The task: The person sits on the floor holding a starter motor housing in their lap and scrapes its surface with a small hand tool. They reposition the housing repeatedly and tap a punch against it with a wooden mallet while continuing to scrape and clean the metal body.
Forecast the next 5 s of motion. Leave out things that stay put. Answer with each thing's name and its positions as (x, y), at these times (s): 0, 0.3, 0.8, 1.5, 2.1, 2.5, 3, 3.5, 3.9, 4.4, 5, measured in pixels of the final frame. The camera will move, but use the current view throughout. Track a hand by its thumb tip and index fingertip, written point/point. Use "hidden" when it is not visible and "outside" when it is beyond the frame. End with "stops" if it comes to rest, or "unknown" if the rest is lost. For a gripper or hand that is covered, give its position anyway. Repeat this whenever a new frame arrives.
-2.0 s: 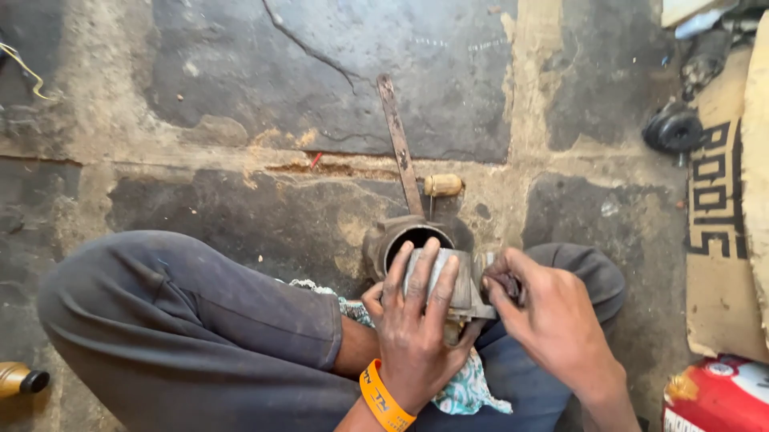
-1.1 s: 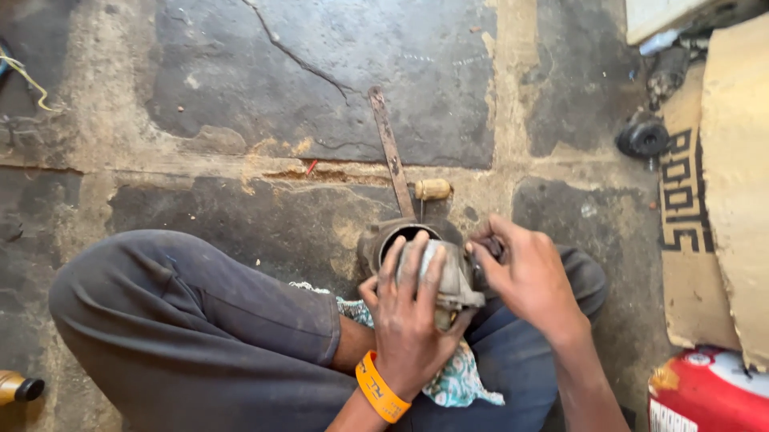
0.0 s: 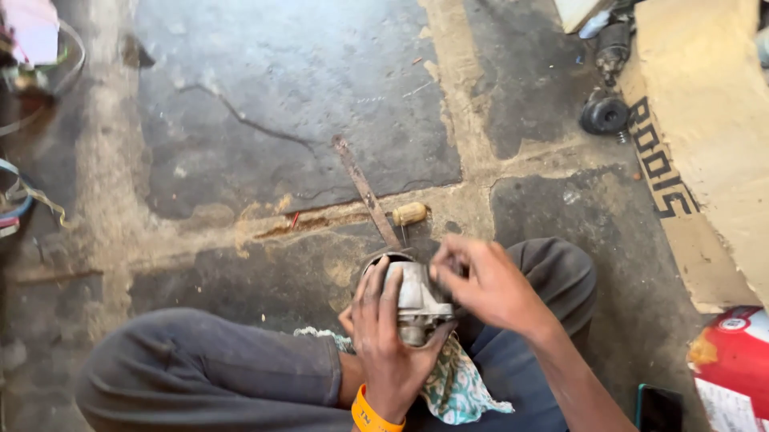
small folded dark sandpaper: (452, 266) (449, 265) (441, 257) (434, 251) (485, 317) (495, 301) (465, 318) (472, 329) (470, 324) (470, 326) (463, 325)
left hand: (449, 323)/(397, 268) (453, 322)/(393, 265) (449, 323)/(386, 263) (441, 319)/(381, 263) (439, 334)/(415, 280) (404, 334)/(423, 289) (451, 344)/(424, 304) (441, 334)/(430, 307) (439, 337)/(430, 309) (437, 339)/(430, 313) (435, 343)/(426, 314)
right hand: (437, 271)/(443, 268) (432, 271)/(437, 266) (430, 263)/(432, 267) (422, 258)/(423, 250) (484, 312)/(476, 307) (492, 308)/(489, 294) (457, 318)/(456, 307) (465, 325)/(471, 333) (461, 324)/(463, 331) (463, 327)/(464, 331) (453, 328)/(454, 330)

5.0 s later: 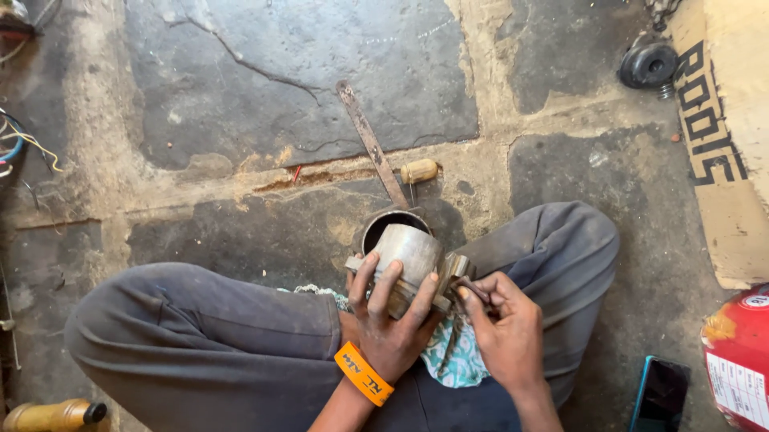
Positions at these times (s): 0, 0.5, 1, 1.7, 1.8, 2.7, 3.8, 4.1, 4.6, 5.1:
silver starter motor housing: (404, 266) (403, 266) (401, 265) (404, 263) (407, 262) (423, 261) (425, 251) stops
small folded dark sandpaper: (472, 290) (471, 288) (464, 293) (469, 322) (481, 316) (487, 263) (486, 208) (492, 217) (493, 203) (504, 223)
left hand: (442, 307)/(435, 279) (441, 306)/(437, 282) (437, 307)/(431, 276) (439, 307)/(420, 260) (440, 306)/(419, 255) (419, 300)/(439, 225) (464, 276)/(416, 216) (464, 276)/(418, 216) (463, 271)/(415, 213) (464, 269)/(415, 213)
right hand: (461, 293)/(463, 295) (459, 287)/(469, 295) (454, 286)/(464, 292) (458, 322)/(467, 326) (472, 317)/(473, 321) (478, 257)/(480, 250) (472, 206)/(480, 201) (474, 211)/(486, 207) (477, 202)/(483, 200) (485, 211)/(489, 209)

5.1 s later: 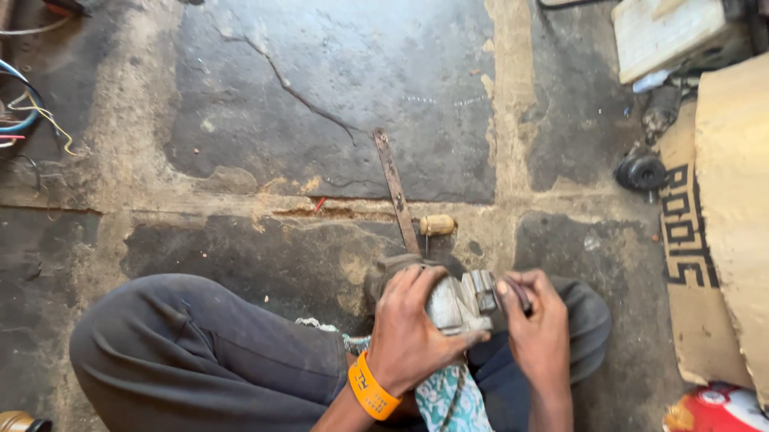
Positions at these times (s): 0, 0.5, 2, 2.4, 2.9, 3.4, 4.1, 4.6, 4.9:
small folded dark sandpaper: (515, 293) (507, 277) (500, 281) (498, 287) (503, 288) (501, 294) (504, 302) (497, 283) (500, 294)
left hand: (485, 336)/(442, 272) (485, 336)/(442, 273) (477, 340)/(442, 279) stops
right hand: (499, 278)/(503, 277) (492, 274)/(496, 275) (488, 275)/(489, 276) (489, 277)/(492, 280) (492, 270)/(495, 273) (490, 281)/(490, 286) (489, 282)/(492, 289) (486, 281)/(485, 282) (487, 287)/(487, 291)

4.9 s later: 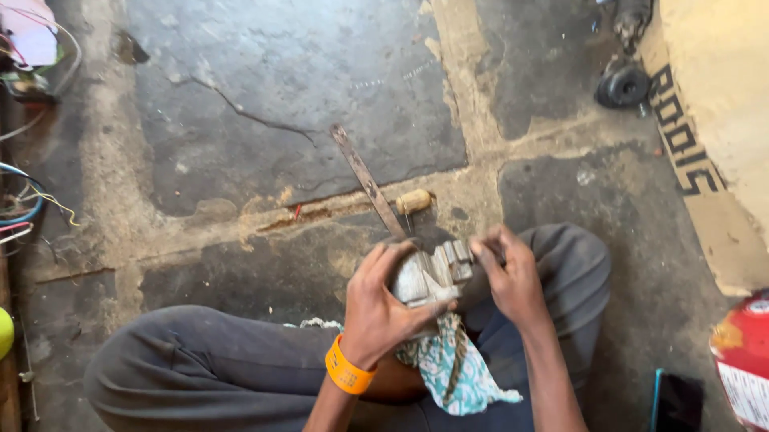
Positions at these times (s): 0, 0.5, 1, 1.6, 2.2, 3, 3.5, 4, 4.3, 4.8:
small folded dark sandpaper: (489, 251) (484, 240) (485, 232) (480, 231) (489, 252) (492, 231) (505, 241) (489, 220) (494, 233) (489, 223)
right hand: (473, 247)/(475, 252) (466, 232)/(469, 237) (471, 228)/(472, 230) (468, 230)/(471, 234) (470, 238)/(478, 244) (475, 223)/(483, 228) (485, 225)/(488, 229) (474, 220)/(485, 227) (474, 226)/(482, 231) (472, 218)/(480, 223)

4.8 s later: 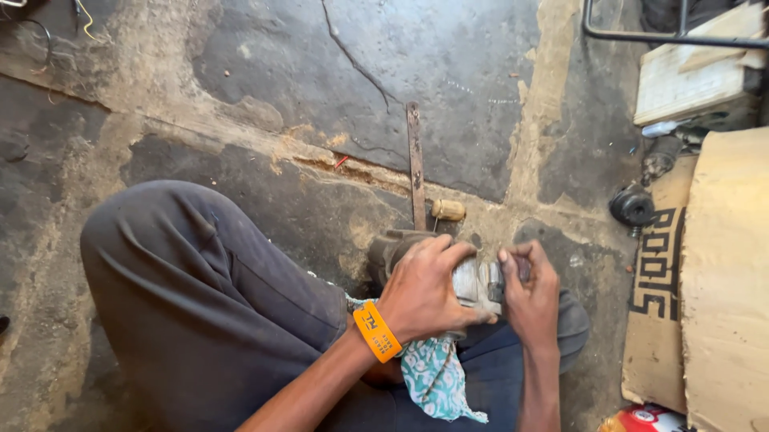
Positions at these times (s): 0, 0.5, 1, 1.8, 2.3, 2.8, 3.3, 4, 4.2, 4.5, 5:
silver starter motor housing: (466, 286) (466, 286) (466, 284) (469, 284) (480, 294) (480, 291) (482, 290) (479, 290) (483, 292) (474, 286) (455, 276)
small folded dark sandpaper: (517, 266) (516, 281) (518, 273) (518, 286) (508, 261) (509, 277) (508, 269) (518, 279) (521, 260) (553, 342) (524, 279)
left hand: (491, 321)/(467, 253) (491, 318)/(468, 251) (492, 319)/(468, 250) (490, 315)/(469, 250) (497, 324)/(483, 264) (495, 319)/(479, 263) (495, 322)/(483, 259) (498, 327)/(484, 263) (499, 330)/(485, 265) (496, 318)/(477, 250) (479, 295)/(462, 238)
right hand: (504, 255)/(508, 263) (504, 265)/(506, 270) (505, 264)/(507, 269) (505, 270)/(509, 273) (500, 262)/(506, 254) (499, 272)/(507, 264) (503, 268)/(510, 260) (504, 276)/(516, 269) (513, 260)/(522, 258) (538, 330)/(535, 328) (515, 276)/(515, 265)

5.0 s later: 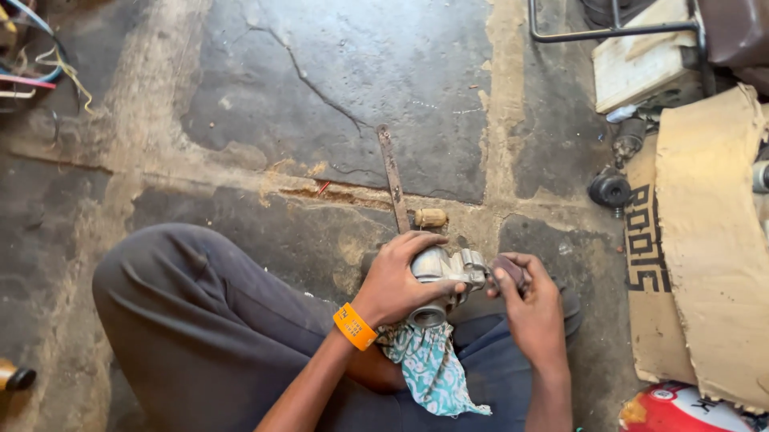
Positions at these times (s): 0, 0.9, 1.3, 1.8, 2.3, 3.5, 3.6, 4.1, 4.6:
silver starter motor housing: (439, 276) (450, 280) (447, 278) (446, 278) (437, 272) (431, 274) (430, 273) (421, 282) (422, 287)
small folded dark sandpaper: (508, 271) (509, 277) (505, 275) (503, 277) (521, 284) (479, 324) (478, 320) (461, 352) (462, 332)
left hand: (461, 290)/(441, 240) (472, 300)/(447, 247) (471, 300)/(448, 247) (470, 299)/(448, 249) (463, 283)/(435, 221) (431, 326)/(434, 335) (428, 318)/(454, 331) (422, 314)/(451, 325) (427, 316)/(446, 317)
right hand: (498, 269)/(498, 259) (496, 269)/(503, 267) (492, 265)/(495, 263) (494, 271)/(499, 268) (512, 277)/(510, 274) (475, 319)/(474, 311) (472, 314)/(472, 308) (452, 339)/(453, 341) (453, 323)/(458, 325)

